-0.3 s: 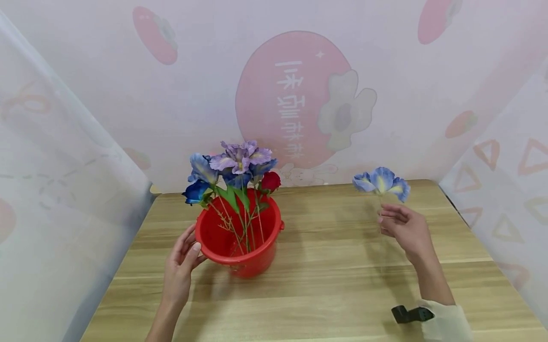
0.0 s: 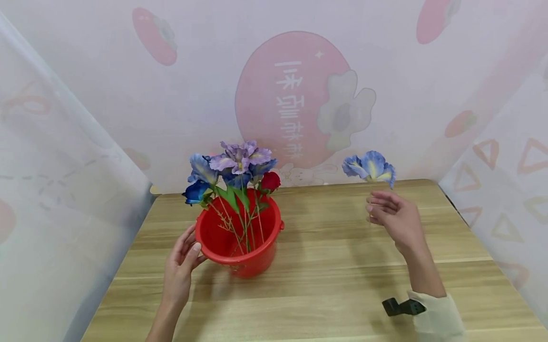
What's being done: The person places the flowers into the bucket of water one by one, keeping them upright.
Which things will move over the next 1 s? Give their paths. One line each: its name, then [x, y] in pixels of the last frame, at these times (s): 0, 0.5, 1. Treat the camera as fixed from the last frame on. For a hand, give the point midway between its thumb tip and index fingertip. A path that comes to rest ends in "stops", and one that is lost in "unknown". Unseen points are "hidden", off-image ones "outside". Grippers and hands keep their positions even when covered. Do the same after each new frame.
light blue iris flower: [371, 171] [337, 142] [295, 117]
right hand: [356, 200] [327, 177] [286, 157]

